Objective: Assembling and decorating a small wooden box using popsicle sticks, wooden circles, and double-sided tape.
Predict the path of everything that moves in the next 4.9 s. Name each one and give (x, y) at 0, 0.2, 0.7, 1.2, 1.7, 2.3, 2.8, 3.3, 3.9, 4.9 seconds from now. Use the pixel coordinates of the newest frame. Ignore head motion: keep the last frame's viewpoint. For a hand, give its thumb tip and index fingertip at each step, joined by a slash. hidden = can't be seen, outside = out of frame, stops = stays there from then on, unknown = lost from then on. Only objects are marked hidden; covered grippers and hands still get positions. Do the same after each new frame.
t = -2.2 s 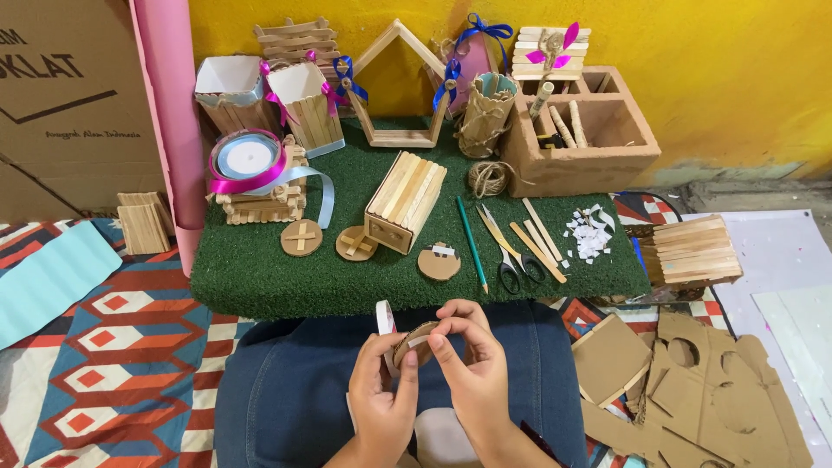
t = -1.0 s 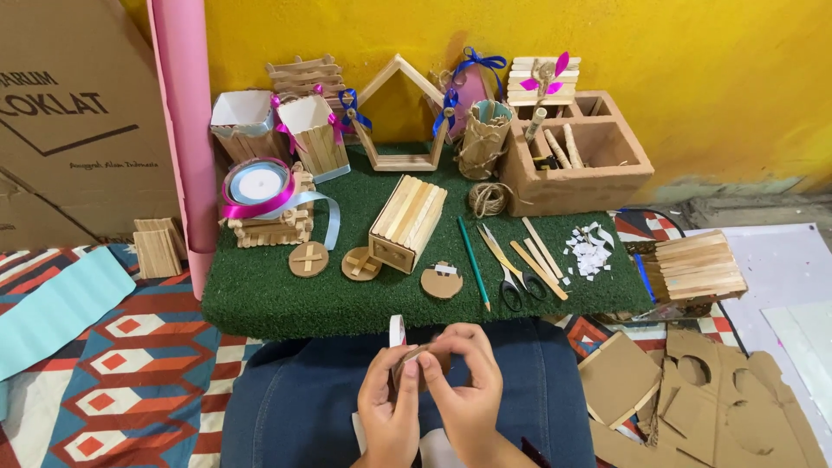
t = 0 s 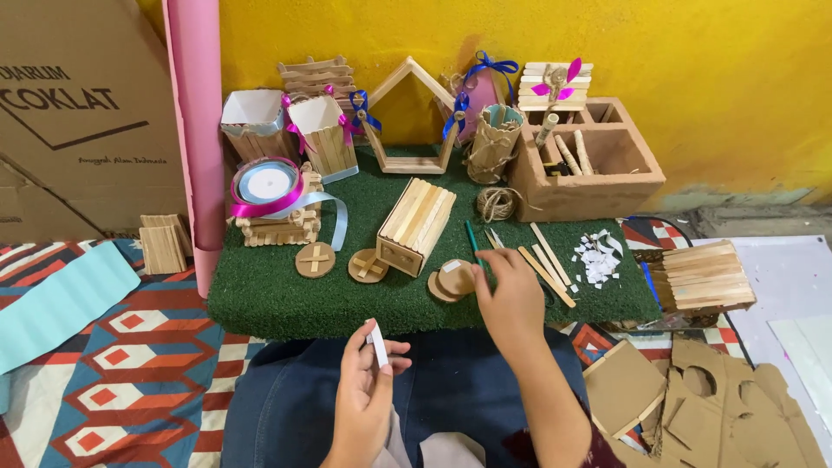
white double-sided tape roll: (378, 347) (392, 348) (386, 352) (384, 356) (391, 354) (414, 357) (413, 362) (412, 362) (410, 364) (421, 406)
black-handled scissors: (497, 243) (497, 243) (497, 243) (497, 243) (497, 243) (517, 267) (524, 287) (496, 297) (460, 378) (470, 400)
left hand: (390, 369)/(375, 324) (409, 384)/(387, 325) (418, 386)/(404, 334) (417, 385)/(412, 338) (420, 393)/(415, 339) (410, 385)/(421, 349) (410, 370)/(413, 344) (409, 369)/(411, 341) (404, 372)/(409, 341) (425, 405)/(437, 377)
right hand: (476, 268)/(479, 257) (421, 366)/(419, 340) (420, 371)/(419, 354) (420, 371)/(422, 358) (427, 368)/(423, 360) (524, 297)/(537, 275) (547, 319)/(541, 289) (518, 322)/(507, 295) (453, 453)/(462, 381) (471, 454)/(484, 414)

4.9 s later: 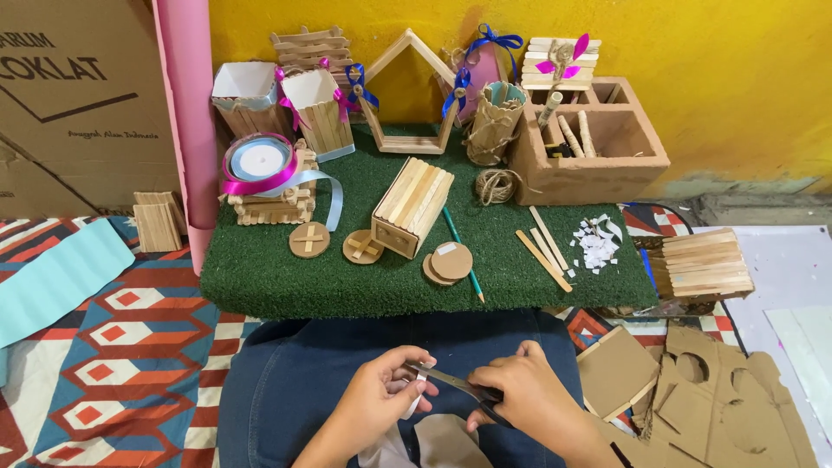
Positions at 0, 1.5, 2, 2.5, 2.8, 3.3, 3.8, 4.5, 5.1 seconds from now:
white double-sided tape roll: (415, 391) (403, 363) (242, 281) (277, 275) (401, 377) (424, 367) (418, 352) (410, 330) (402, 342)
black-handled scissors: (464, 386) (509, 266) stops
brown cardboard circle: (309, 239) (309, 239) (309, 239) (315, 256) (399, 337) (430, 348) (431, 347) (435, 342) (420, 333)
small piece of white tape: hidden hidden (482, 334) (487, 336) (440, 342) (431, 342) (430, 343) (422, 333) (416, 326)
left hand: (419, 389)/(432, 363) (397, 365)/(406, 331) (302, 258)/(275, 229) (326, 277)/(302, 245) (374, 341)/(404, 312) (411, 363)/(434, 323) (418, 368)/(430, 323) (431, 363)/(435, 323) (406, 349)/(416, 315)
right hand: (465, 438)/(478, 399) (407, 349)/(404, 341) (494, 346)/(490, 338) (494, 351)/(496, 340) (452, 345)/(452, 345) (440, 340)/(440, 343) (438, 343)/(438, 342) (426, 348)/(444, 339) (466, 321)/(460, 315)

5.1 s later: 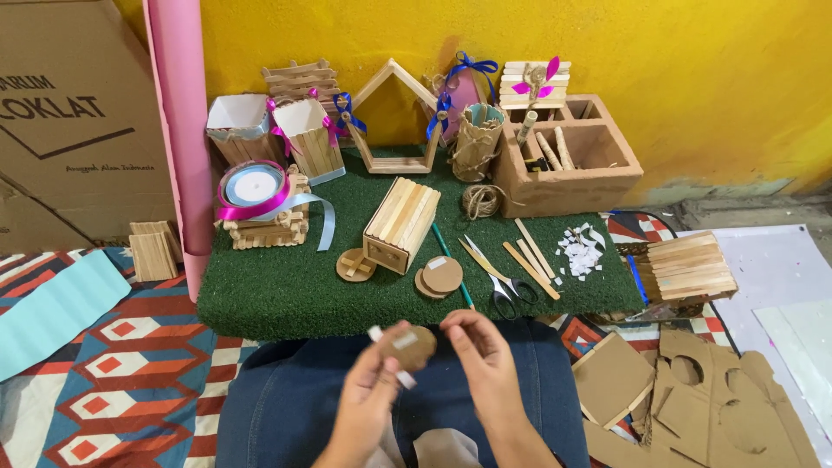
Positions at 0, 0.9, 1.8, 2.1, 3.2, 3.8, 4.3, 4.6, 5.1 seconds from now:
white double-sided tape roll: (391, 358) (312, 282) (328, 339) (387, 387) (351, 367) (381, 358) (390, 360) (379, 367) (379, 372)
brown cardboard circle: (410, 347) hidden hidden (334, 389) stops
brown cardboard circle: (356, 265) (356, 266) (304, 308) (400, 384) (329, 287) stops
small piece of white tape: (404, 341) hidden hidden (347, 391) stops
left hand: (396, 364)/(405, 330) (376, 286)/(347, 251) (271, 322)/(310, 288) (374, 385)/(398, 372) (375, 409)/(371, 370) (403, 393)/(381, 349) (415, 408)/(395, 350) (409, 401)/(401, 354) (412, 408)/(410, 359)
right hand: (453, 333)/(447, 327) (458, 350)/(455, 349) (441, 364)/(438, 353) (404, 389)/(400, 367) (371, 394)/(375, 377) (413, 372)/(407, 367) (410, 399)/(417, 379) (416, 385)/(417, 368) (418, 386)/(413, 377)

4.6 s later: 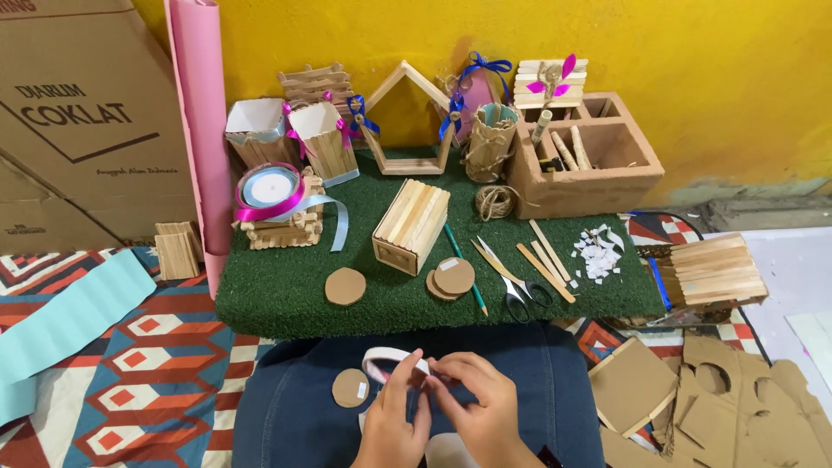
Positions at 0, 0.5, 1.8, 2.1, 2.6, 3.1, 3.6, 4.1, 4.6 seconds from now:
white double-sided tape roll: (394, 367) (394, 372) (396, 378) (393, 379) (396, 377) (422, 378) (410, 383) (382, 360) (403, 368)
black-handled scissors: (511, 279) (511, 279) (511, 279) (511, 279) (511, 279) (511, 279) (511, 279) (517, 281) (452, 379)
left hand: (424, 402)/(416, 355) (427, 409)/(424, 360) (426, 413)/(429, 366) (426, 414)/(425, 361) (425, 412)/(419, 359) (438, 415)/(433, 373) (408, 393)/(411, 376) (377, 371)/(376, 342) (402, 374)/(404, 339)
right hand: (431, 386)/(432, 369) (432, 387)/(428, 378) (433, 389)/(436, 392) (432, 388)/(432, 381) (433, 388)/(430, 379) (440, 386)/(438, 384) (497, 329)/(494, 315) (534, 315)/(535, 298) (452, 437)/(456, 376)

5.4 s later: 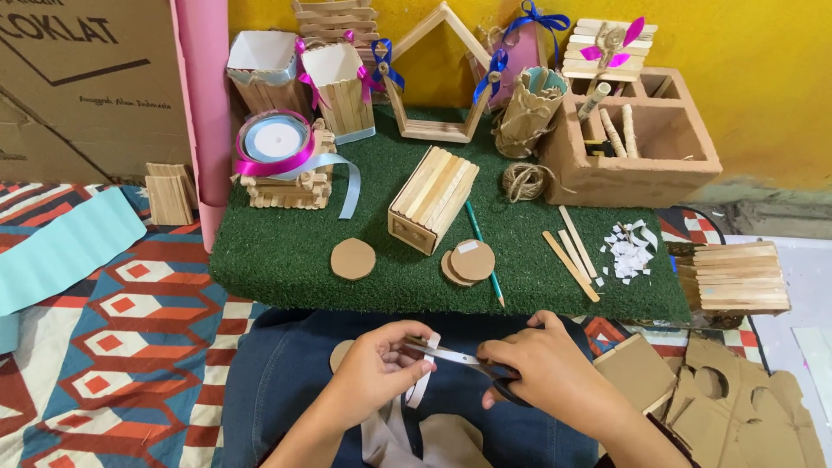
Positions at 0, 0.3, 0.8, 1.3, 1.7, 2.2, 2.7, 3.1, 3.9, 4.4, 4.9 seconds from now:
white double-sided tape roll: (424, 369) (426, 383) (408, 361) (402, 348) (406, 351) (271, 268) (283, 246) stops
black-handled scissors: (473, 363) (479, 359) (535, 271) (518, 261) stops
brown cardboard circle: (352, 259) (352, 259) (352, 259) (352, 259) (352, 259) (352, 259) (357, 260) (395, 289) (417, 336) (428, 355) (427, 353)
short strip of white tape: hidden hidden hidden hidden (426, 337) (477, 322) (469, 318) (470, 318) (442, 337) (436, 355) (442, 351)
left hand: (427, 372)/(435, 340) (425, 391)/(439, 349) (409, 355)/(413, 341) (408, 359)/(416, 348) (413, 373)/(427, 336) (311, 287)/(295, 260) (367, 286)/(362, 247) (377, 291)/(397, 289) (423, 350)/(432, 299) (429, 363)/(434, 331) (428, 371)/(424, 321)
right hand: (483, 407)/(483, 368) (509, 390)/(496, 356) (524, 304)/(559, 286) (462, 319)/(463, 306) (441, 352)/(436, 338) (495, 338)/(492, 334) (476, 349)/(478, 331) (482, 339)/(482, 330) (437, 383)/(452, 354) (453, 359)/(456, 349) (461, 356)/(464, 348)

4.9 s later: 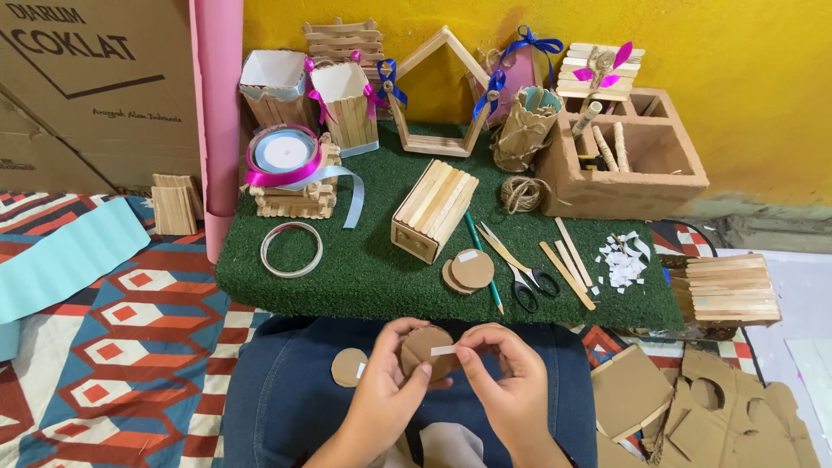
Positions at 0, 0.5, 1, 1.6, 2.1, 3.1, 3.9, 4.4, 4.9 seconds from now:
brown cardboard circle: (428, 354) (433, 359) (435, 363) (436, 361) (438, 361) (440, 364) stops
short strip of white tape: (442, 351) (432, 361) (433, 361) (430, 364) (431, 361) (438, 354) (443, 354) (447, 356) (449, 363)
left hand: (429, 371)/(425, 323) (429, 380)/(428, 352) (433, 378)/(436, 349) (437, 381)/(440, 351) (445, 394)/(442, 345) (427, 362)/(428, 355) (431, 376)/(431, 363) (431, 377)/(430, 363) (436, 386)/(429, 369)
right hand: (460, 355)/(463, 348) (449, 366)/(450, 359) (450, 362)/(449, 356) (448, 362)/(448, 357) (447, 362)/(449, 353) (451, 356)/(451, 349) (458, 363)/(461, 352) (459, 368)/(471, 352) (454, 374)/(465, 354)

